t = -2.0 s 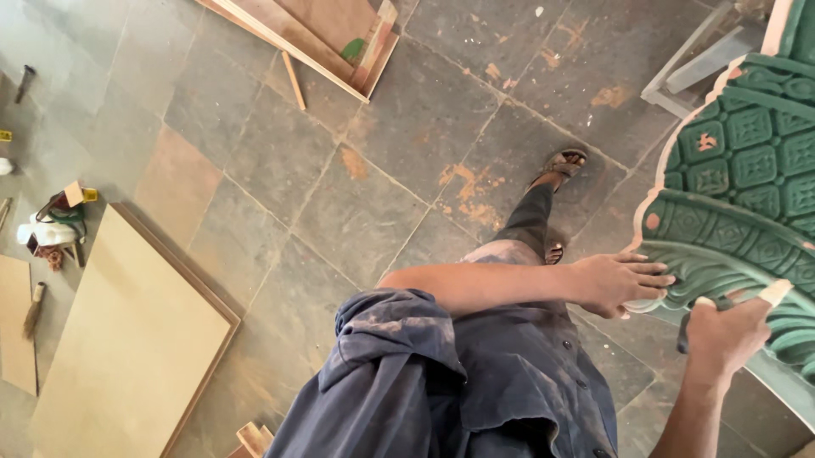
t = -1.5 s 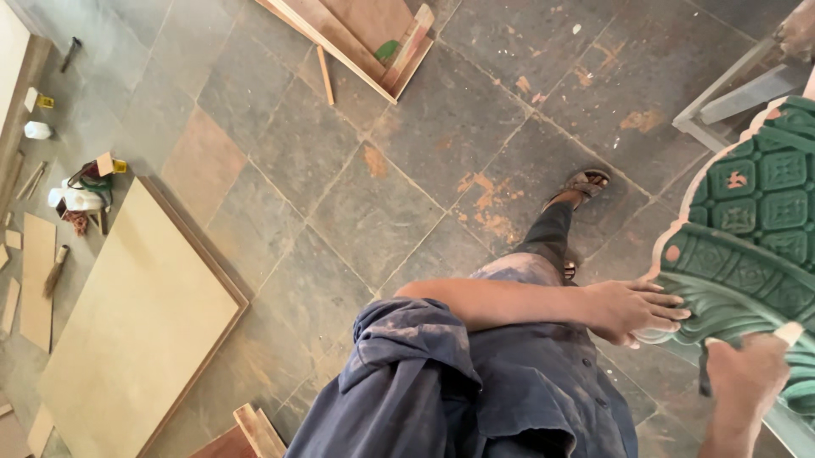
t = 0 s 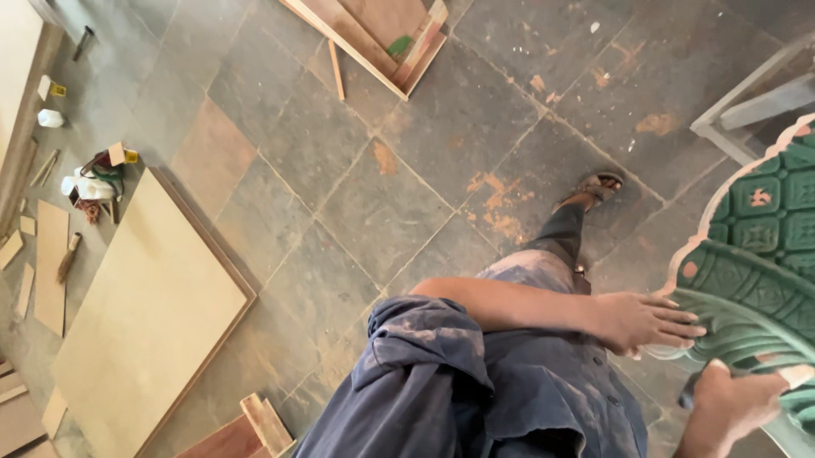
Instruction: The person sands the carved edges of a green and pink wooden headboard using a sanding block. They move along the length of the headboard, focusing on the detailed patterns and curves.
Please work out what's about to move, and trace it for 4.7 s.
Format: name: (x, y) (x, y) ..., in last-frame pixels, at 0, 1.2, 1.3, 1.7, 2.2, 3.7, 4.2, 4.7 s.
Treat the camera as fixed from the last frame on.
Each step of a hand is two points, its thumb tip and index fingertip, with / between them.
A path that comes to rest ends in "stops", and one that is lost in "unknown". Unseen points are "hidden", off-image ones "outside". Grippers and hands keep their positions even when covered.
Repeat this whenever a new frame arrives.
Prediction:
dark folded sandpaper piece: (690, 388) (775, 441) (764, 457) outside hidden (718, 448) hidden hidden
left hand: (628, 357)/(691, 345) (674, 411)/(744, 403) (667, 411)/(734, 403) (671, 413)/(737, 402) (683, 413)/(750, 402) (672, 413)/(729, 405) (656, 404)/(713, 399) (651, 404)/(707, 400)
right hand: (724, 374)/(797, 374) (805, 427)/outside (794, 427)/outside (794, 428)/outside (792, 419)/outside (752, 421)/(783, 424) unknown

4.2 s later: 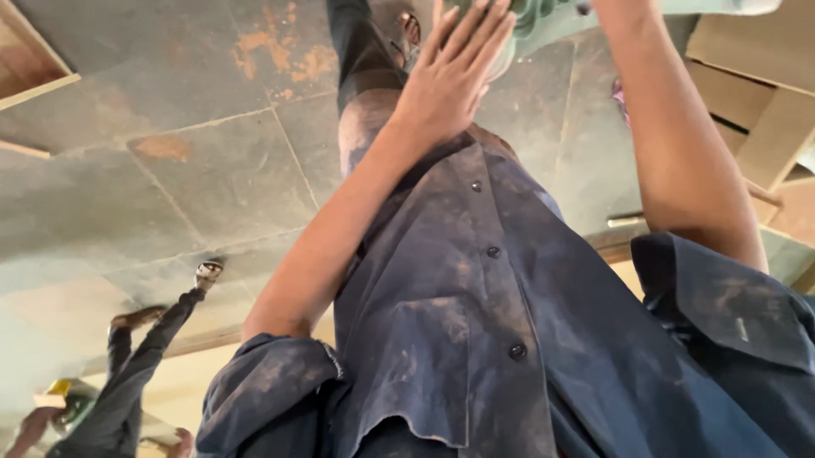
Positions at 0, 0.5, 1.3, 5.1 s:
left hand: (484, 82)/(509, 13) (480, 87)/(506, 22) (439, 118)/(454, 69) (407, 167)/(411, 129)

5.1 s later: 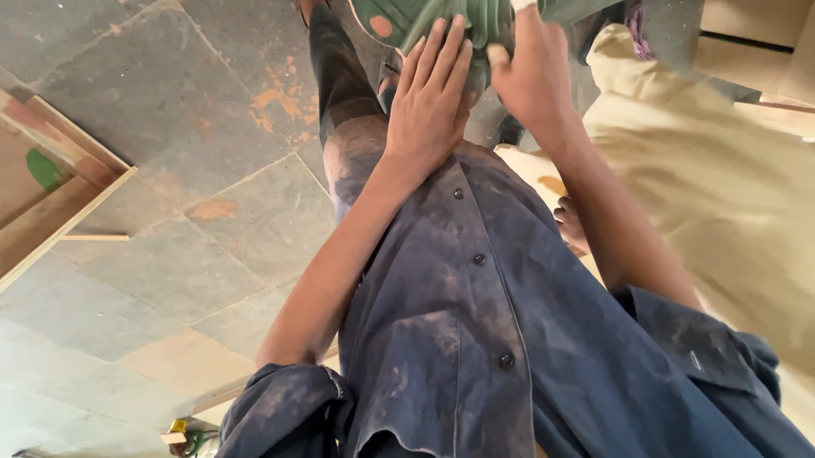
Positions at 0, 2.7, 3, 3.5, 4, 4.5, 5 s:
dark folded sandpaper piece: hidden (505, 20) (502, 53) (502, 19) outside outside outside
left hand: (467, 92)/(465, 37) (441, 90)/(434, 41) (444, 81)/(438, 33) (479, 33)/outside outside outside outside
right hand: (501, 50)/(518, 13) outside outside outside outside outside outside

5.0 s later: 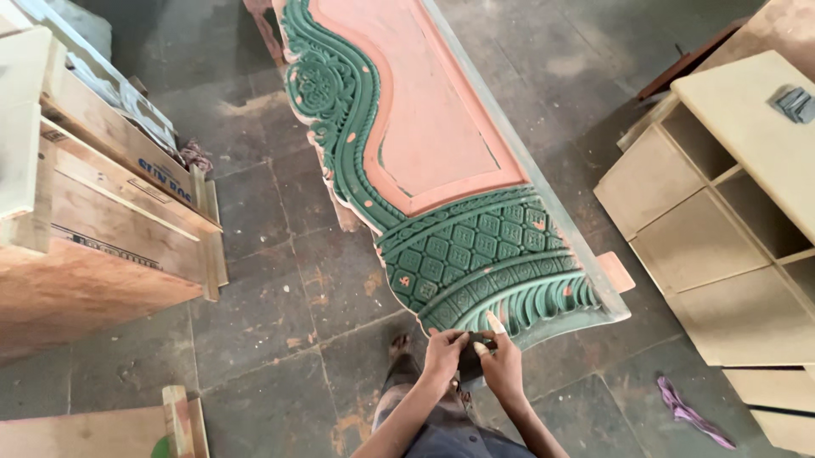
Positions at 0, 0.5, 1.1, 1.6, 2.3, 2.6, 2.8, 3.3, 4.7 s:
dark folded sandpaper piece: (471, 359) (441, 333) (425, 340) (469, 294) (499, 287) (495, 289) (495, 290) (499, 285) (509, 288)
left hand: (468, 330)/(474, 332) (451, 305)/(455, 312) (439, 318)/(435, 318) (480, 289)/(464, 283) (503, 290)/(492, 292) (502, 291)/(489, 294) (501, 293)/(488, 296) (505, 291)/(492, 289) (516, 292)/(501, 296)
right hand: (479, 344)/(490, 316) (461, 318)/(471, 292) (463, 330)/(470, 313) (498, 295)/(500, 281) (543, 258)/(549, 242) (542, 256)/(551, 239) (541, 255)/(550, 240) (547, 256)/(554, 240) (556, 248)/(563, 232)

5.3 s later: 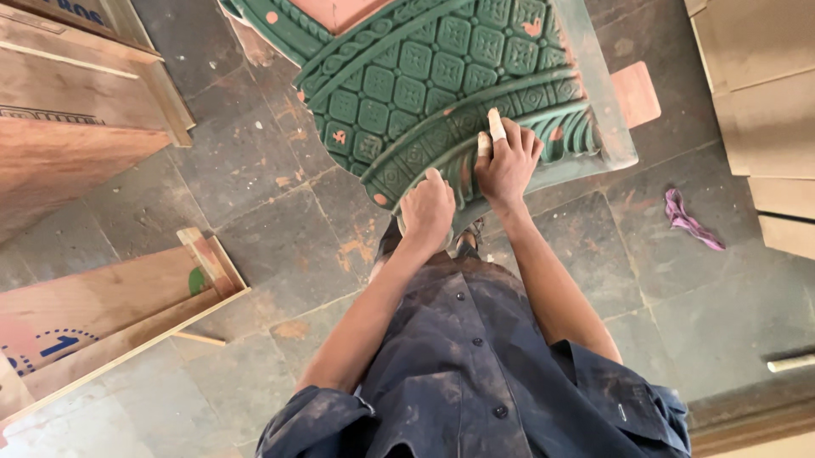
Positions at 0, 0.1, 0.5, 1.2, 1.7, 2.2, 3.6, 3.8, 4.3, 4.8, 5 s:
left hand: (446, 184)/(434, 188) (447, 189)/(436, 192) (448, 172)/(443, 172) (455, 159)/(452, 161) (453, 170)/(451, 172) (458, 170)/(452, 175) (469, 172)/(452, 172) (470, 146)/(457, 143) (472, 165)/(458, 166) (471, 166)/(462, 159) (472, 161)/(464, 154)
right hand: (483, 135)/(494, 111) (483, 134)/(495, 110) (487, 128)/(497, 105) (487, 126)/(498, 102) (487, 123)/(499, 100) (488, 122)/(499, 102) (491, 118)/(502, 94) (490, 118)/(503, 92) (491, 112)/(506, 86) stops

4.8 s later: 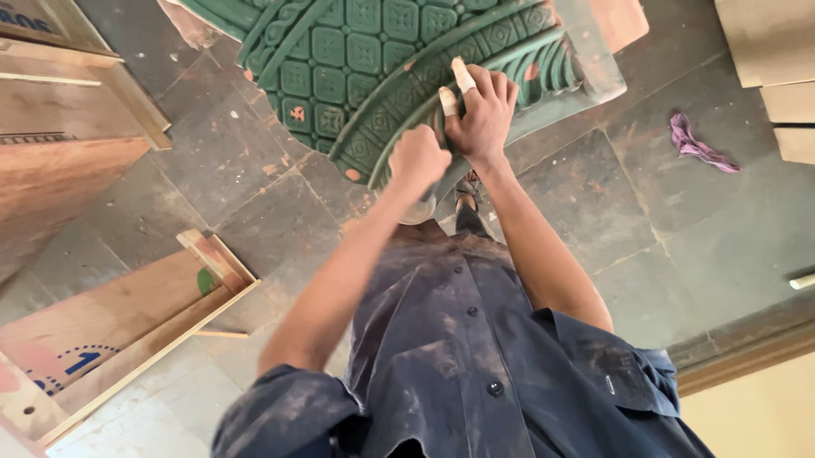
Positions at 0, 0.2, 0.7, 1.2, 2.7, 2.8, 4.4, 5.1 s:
dark folded sandpaper piece: hidden hidden hidden hidden (436, 98) hidden (438, 175) (449, 176)
left hand: (443, 148)/(433, 142) (442, 143)/(433, 137) (444, 134)/(430, 135) (440, 129)/(425, 129) (439, 95)/(427, 100) (442, 108)/(428, 116) (448, 178)/(437, 184) (440, 159)/(458, 167)
right hand: (448, 91)/(460, 60) (449, 91)/(460, 60) (448, 88)/(461, 56) (456, 80)/(467, 47) (461, 61)/(484, 30) (461, 61)/(485, 30) (496, 72)/(500, 64) (484, 190)/(442, 159)

